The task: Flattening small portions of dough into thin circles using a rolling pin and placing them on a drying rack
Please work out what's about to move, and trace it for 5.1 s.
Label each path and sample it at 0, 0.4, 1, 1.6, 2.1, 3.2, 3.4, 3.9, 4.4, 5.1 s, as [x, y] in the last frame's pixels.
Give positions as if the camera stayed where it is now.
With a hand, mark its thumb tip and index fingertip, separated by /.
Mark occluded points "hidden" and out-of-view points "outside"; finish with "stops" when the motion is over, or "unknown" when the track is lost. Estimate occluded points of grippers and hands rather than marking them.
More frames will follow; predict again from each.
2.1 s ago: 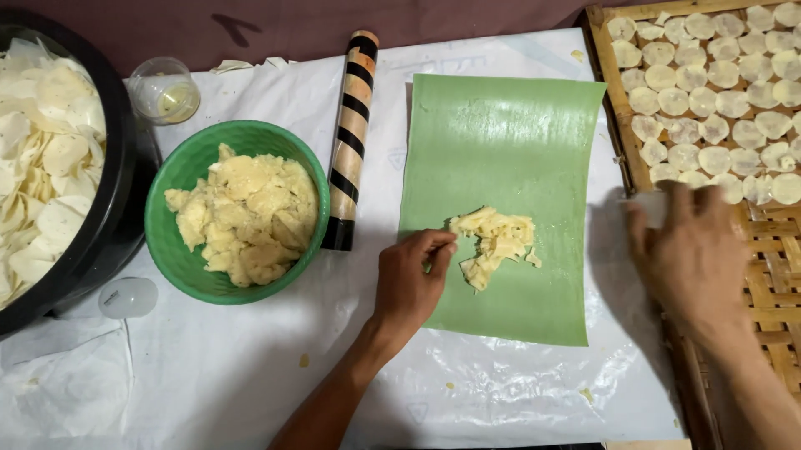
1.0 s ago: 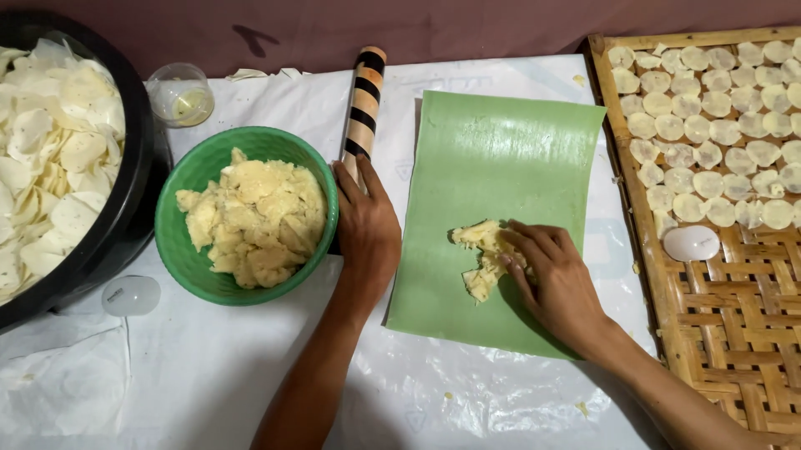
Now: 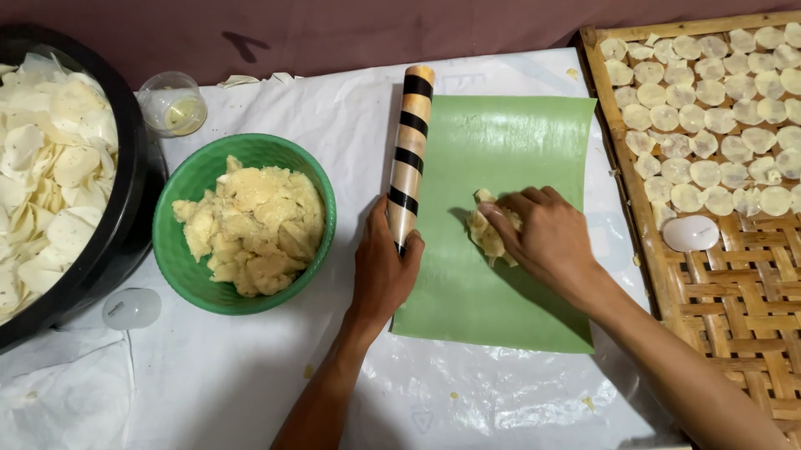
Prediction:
wooden rolling pin with black stripes: [409, 160] [413, 165] [411, 170] [410, 170] [409, 170] [409, 170] [409, 174] [415, 171] [473, 227] [479, 229]
small portion of yellow dough: [492, 229] [503, 232] [497, 232] [492, 230] [497, 239] [486, 243] [484, 246] [489, 234] [498, 234] [498, 234]
left hand: [416, 236]/[390, 199] [418, 240]/[393, 206] [418, 244]/[392, 209] [415, 243]/[390, 210] [416, 243]/[390, 208] [417, 242]/[392, 209] [416, 243]/[391, 210] [419, 247]/[394, 208] [423, 254]/[445, 222] [442, 195]/[421, 153]
right hand: [489, 212]/[505, 210] [546, 266]/[543, 257] [497, 226]/[508, 212] [486, 261]/[480, 249] [494, 264]/[520, 228] [500, 271]/[496, 264] [474, 267]/[491, 227] [473, 253]/[499, 212] [537, 266]/[532, 247] [512, 186]/[529, 139]

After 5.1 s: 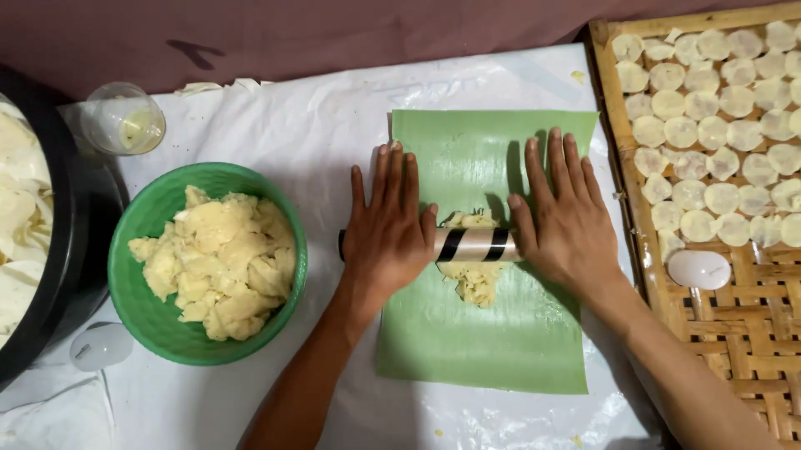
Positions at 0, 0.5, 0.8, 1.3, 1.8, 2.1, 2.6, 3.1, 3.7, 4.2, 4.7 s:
wooden rolling pin with black stripes: [471, 245] [478, 258] [472, 248] [480, 292] [476, 240] [478, 227] [478, 222] [477, 259] [483, 283] [472, 274] [471, 232]
left hand: [432, 206]/[410, 160] [443, 239]/[424, 193] [446, 210]/[411, 163] [437, 267]/[423, 225] [436, 229]/[414, 179] [435, 178]/[402, 130] [433, 181]/[404, 130] [449, 211]/[415, 160] [449, 267]/[429, 221] [447, 294]/[432, 249] [431, 289]/[398, 258]
right hand: [509, 198]/[530, 143] [516, 247]/[536, 193] [514, 228]/[524, 190] [519, 269]/[528, 222] [513, 224]/[538, 170] [515, 183]/[533, 136] [511, 180]/[530, 132] [511, 231]/[530, 190] [517, 255]/[530, 208] [513, 255]/[524, 209] [493, 311]/[489, 311]

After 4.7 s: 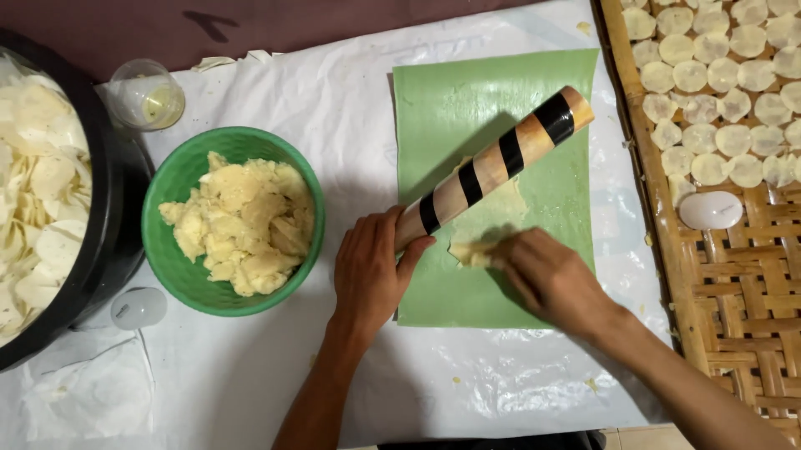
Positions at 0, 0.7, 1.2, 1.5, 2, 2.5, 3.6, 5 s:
wooden rolling pin with black stripes: [473, 181] [480, 201] [494, 222] [496, 215] [497, 225] [506, 249] [499, 226] [501, 239]
small portion of yellow dough: [486, 217] [499, 184] stops
left hand: [436, 239]/[403, 211] [458, 226]/[441, 192] [449, 220]/[423, 179] [451, 200]/[426, 160] [447, 186]/[420, 142] [461, 272]/[445, 227] [460, 215]/[437, 173] [452, 216]/[423, 169]
right hand: [501, 261]/[497, 260] [523, 153]/[533, 107] [524, 213]/[538, 159] [528, 199]/[545, 145] [534, 171]/[553, 119] [542, 259]/[561, 208] [535, 196]/[539, 148] [537, 205]/[559, 147]

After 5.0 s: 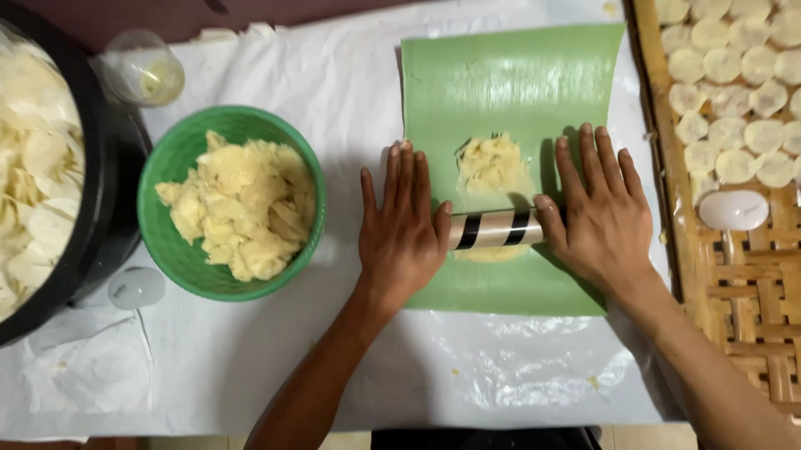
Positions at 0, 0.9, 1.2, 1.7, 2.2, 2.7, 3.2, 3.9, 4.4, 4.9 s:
wooden rolling pin with black stripes: [498, 230] [497, 211] [506, 252] [510, 219] [503, 237] [517, 284] [512, 269] [529, 328] [509, 262] [514, 218]
left hand: [449, 204]/[420, 154] [449, 179]/[419, 129] [461, 262]/[436, 213] [462, 231]/[434, 179] [454, 192]/[413, 140] [454, 313]/[444, 272] [457, 210]/[423, 160] [462, 356]/[449, 317] [446, 283]/[442, 246] [464, 203]/[436, 152]
right hand: [538, 196]/[567, 134] [544, 176]/[552, 125] [553, 257]/[572, 201] [546, 261]/[567, 222] [530, 207]/[565, 144] [556, 316]/[573, 271] [554, 226]/[573, 187] [568, 362]/[578, 322] [560, 286]/[562, 233] [526, 192]/[554, 128]

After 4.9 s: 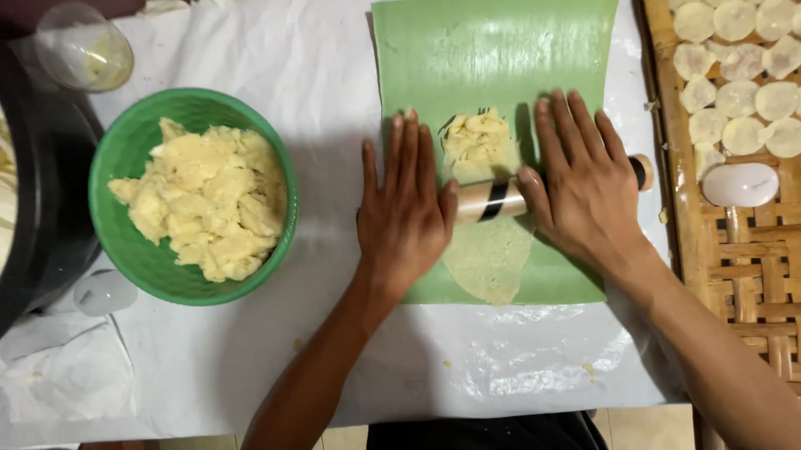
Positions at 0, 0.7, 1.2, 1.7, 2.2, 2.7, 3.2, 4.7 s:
wooden rolling pin with black stripes: [507, 196] [519, 227] [523, 258] [523, 275] [510, 269] [487, 239] [489, 236] [476, 187]
small portion of yellow dough: [483, 179] [483, 179] [483, 179] [483, 179] [483, 179] [472, 188] [474, 182] [467, 199]
left hand: [455, 182]/[424, 130] [473, 230]/[449, 177] [483, 303]/[458, 247] [467, 278]/[436, 229] [449, 292]/[446, 250] [444, 265]/[428, 224] [446, 264]/[432, 221] [424, 229]/[406, 189]
right hand: [518, 169]/[546, 101] [545, 222]/[558, 162] [557, 292]/[563, 236] [550, 282]/[572, 225] [549, 238]/[551, 195] [491, 122]/[490, 108] [492, 75]/[489, 71] [505, 251]/[490, 234]

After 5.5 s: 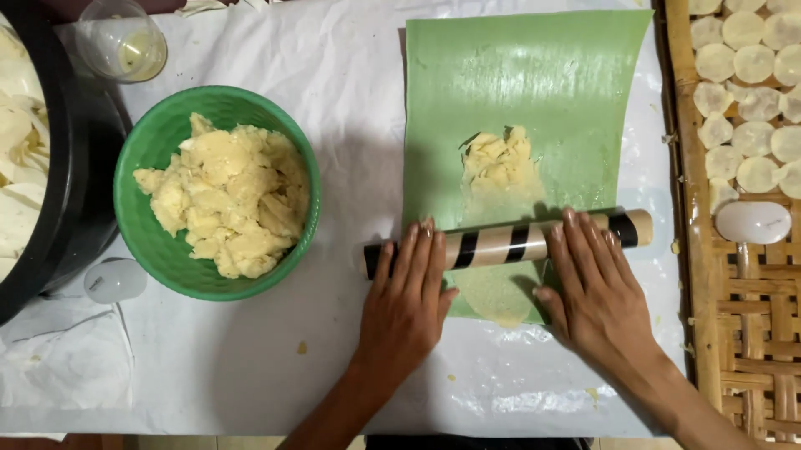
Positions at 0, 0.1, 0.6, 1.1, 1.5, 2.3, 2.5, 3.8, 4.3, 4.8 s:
wooden rolling pin with black stripes: [508, 244] [507, 250] [515, 243] [516, 291] [515, 292] [531, 325] [530, 343] [539, 360] stops
small portion of yellow dough: [502, 212] [502, 212] [502, 212] [502, 212] [502, 212] [502, 212] [502, 212] [526, 213] [519, 210] [500, 206]
green rectangular sheet: [514, 167] [514, 167] [514, 167] [514, 167] [514, 167] [514, 167] [514, 167] [516, 155] [512, 153] [502, 150]
left hand: [458, 289]/[440, 231] [458, 306]/[442, 248] [453, 237]/[426, 183] [469, 330]/[444, 275] [470, 327]/[444, 268] [466, 343]/[445, 294] [459, 381]/[447, 339] [467, 301]/[457, 287] [460, 297]/[453, 286] [459, 291]/[449, 283]
right hand: [533, 286]/[557, 220] [537, 302]/[554, 236] [538, 224]/[559, 158] [547, 333]/[562, 272] [537, 331]/[549, 263] [560, 365]/[579, 312] [576, 407]/[582, 365] [546, 300]/[540, 305] [550, 307]/[524, 298] [515, 294]/[503, 300]

